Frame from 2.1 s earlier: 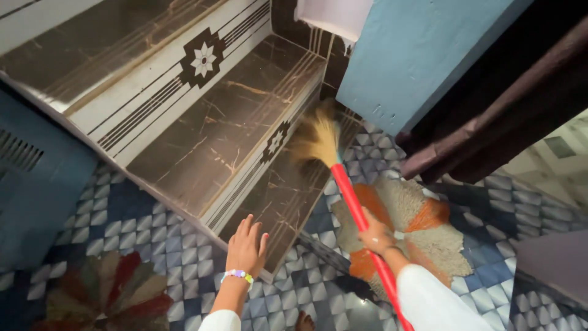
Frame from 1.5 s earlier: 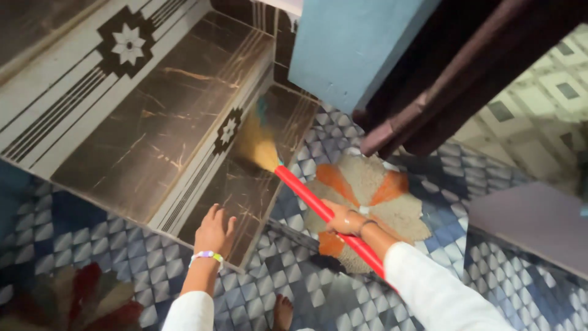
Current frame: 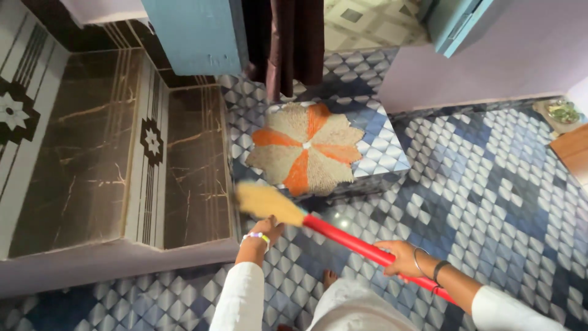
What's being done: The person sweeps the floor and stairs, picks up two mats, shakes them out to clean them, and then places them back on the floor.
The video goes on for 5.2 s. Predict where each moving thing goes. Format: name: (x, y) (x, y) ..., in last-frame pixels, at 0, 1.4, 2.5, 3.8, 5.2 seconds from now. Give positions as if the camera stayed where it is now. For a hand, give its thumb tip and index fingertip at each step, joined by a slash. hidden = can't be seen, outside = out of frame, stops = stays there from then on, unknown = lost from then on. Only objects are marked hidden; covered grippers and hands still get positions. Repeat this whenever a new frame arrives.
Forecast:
red-handled grass broom: (329, 231) (193, 187) (183, 188) hidden hidden
orange and beige flower-shaped mat: (306, 146) (306, 146) (306, 146) (307, 156) (332, 170)
left hand: (280, 223)/(271, 220) (213, 208)/(210, 210) (319, 204)/(320, 197) (306, 207)/(313, 196) (324, 188)/(331, 180)
right hand: (382, 272)/(367, 245) (212, 216)/(210, 221) (344, 204)/(346, 201) (346, 202)/(355, 204) (344, 203)/(348, 193)

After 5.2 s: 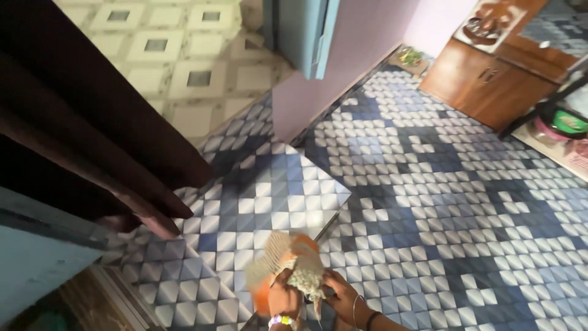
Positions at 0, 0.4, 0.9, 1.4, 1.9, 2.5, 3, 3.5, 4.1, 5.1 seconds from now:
orange and beige flower-shaped mat: (287, 267) (360, 328) (442, 311) (535, 301) outside (559, 266) outside outside outside outside
left hand: (291, 288)/(291, 271) (365, 289)/(358, 273) (468, 294)/(456, 283) (561, 269)/(553, 258) outside (494, 219)/(486, 218) outside (533, 270)/(508, 237) outside (579, 229)/(566, 226)
right hand: (323, 295)/(319, 278) (388, 287)/(389, 277) (478, 295)/(475, 284) (524, 314)/(525, 299) outside outside/(584, 223) outside outside outside outside

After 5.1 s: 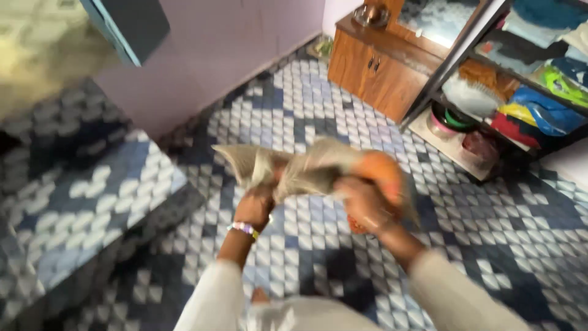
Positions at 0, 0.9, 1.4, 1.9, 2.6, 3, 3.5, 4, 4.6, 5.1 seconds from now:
orange and beige flower-shaped mat: (317, 175) (306, 209) (298, 207) (307, 168) (269, 250) (163, 274) outside outside outside outside
left hand: (273, 202)/(268, 200) (313, 208)/(305, 189) (282, 170)/(284, 153) (259, 187)/(261, 174) (247, 247)/(247, 229) (131, 298)/(124, 274) outside outside unknown
right hand: (354, 182)/(344, 174) (314, 230)/(322, 206) (331, 173)/(327, 167) (336, 178)/(338, 166) (279, 249)/(257, 219) (155, 281)/(145, 256) outside outside unknown

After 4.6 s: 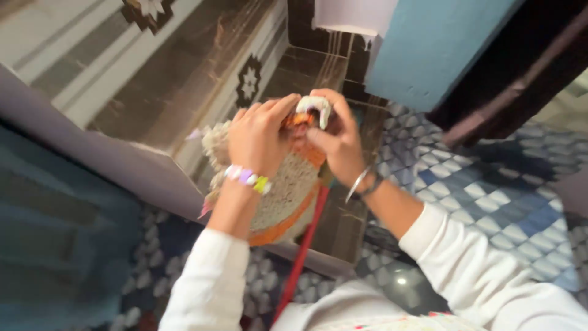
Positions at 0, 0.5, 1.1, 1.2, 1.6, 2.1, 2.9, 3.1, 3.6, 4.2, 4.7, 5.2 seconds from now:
red-handled grass broom: (319, 207) (319, 207) (323, 199) (321, 197) (307, 206) (412, 267) (463, 313) (467, 317) (509, 276) (487, 208) (500, 204) (482, 159)
orange and beige flower-shaped mat: (280, 179) (272, 168) stops
left hand: (291, 125)/(294, 95) (323, 211)/(329, 195) (330, 250)/(324, 239) (331, 250)/(325, 240) (329, 248)/(323, 242) (409, 282)/(401, 281) (453, 275)/(448, 272) (454, 287)/(449, 288) (422, 237)/(412, 233) (422, 210)/(413, 205) (436, 194)/(432, 189) (416, 203)/(412, 202)
right hand: (309, 129)/(314, 90) (336, 207)/(335, 188) (335, 235)/(343, 230) (337, 233)/(345, 227) (341, 261)/(349, 253) (407, 298)/(401, 297) outside outside (535, 313)/(515, 283) (510, 226)/(486, 209) (522, 213)/(516, 209) (499, 177)/(492, 172)

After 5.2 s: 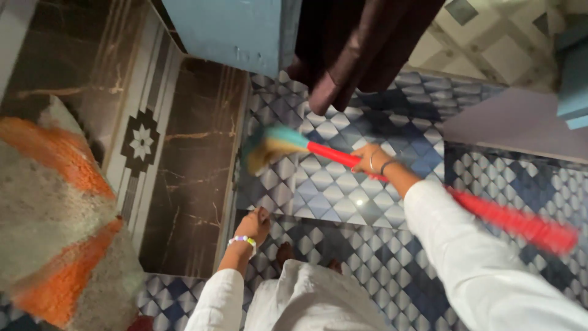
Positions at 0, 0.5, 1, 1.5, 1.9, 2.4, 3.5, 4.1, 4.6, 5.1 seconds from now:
red-handled grass broom: (334, 155) (284, 186) (416, 190) (377, 207) (473, 225) (355, 256) (340, 276) (472, 285) (313, 288) (473, 292)
left hand: (268, 218)/(267, 215) (278, 206)/(276, 201) (305, 212)/(301, 205) (383, 218)/(376, 201) (367, 242)/(359, 226) (366, 219)/(351, 196) (344, 246)/(330, 231) (341, 258)/(334, 248) (310, 261)/(304, 253) (300, 274)/(296, 272)
right hand: (353, 172)/(350, 162) (304, 210)/(300, 209) (409, 216)/(407, 217) (382, 228)/(377, 226) (461, 228)/(457, 233) (362, 275)/(354, 262) (348, 299)/(343, 282) (456, 298)/(458, 291) (325, 319)/(328, 296) (454, 299)/(454, 303)

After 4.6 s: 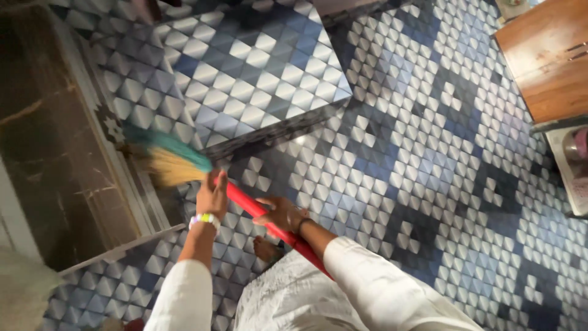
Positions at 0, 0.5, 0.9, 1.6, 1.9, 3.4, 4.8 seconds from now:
red-handled grass broom: (243, 200) (392, 136) (358, 140) (365, 127) (338, 148) (351, 62) (259, 160)
left hand: (223, 175)/(221, 173) (222, 193)/(223, 195) (245, 168)/(247, 169) (270, 128)/(269, 133) (288, 136)/(287, 136) (231, 124)/(230, 128) (166, 154)/(169, 157)
right hand: (262, 220)/(263, 201) (380, 152)/(381, 155) (352, 170)/(355, 166) (369, 172)/(375, 156) (349, 183)/(350, 171) (344, 95)/(347, 89) (307, 132)/(278, 136)

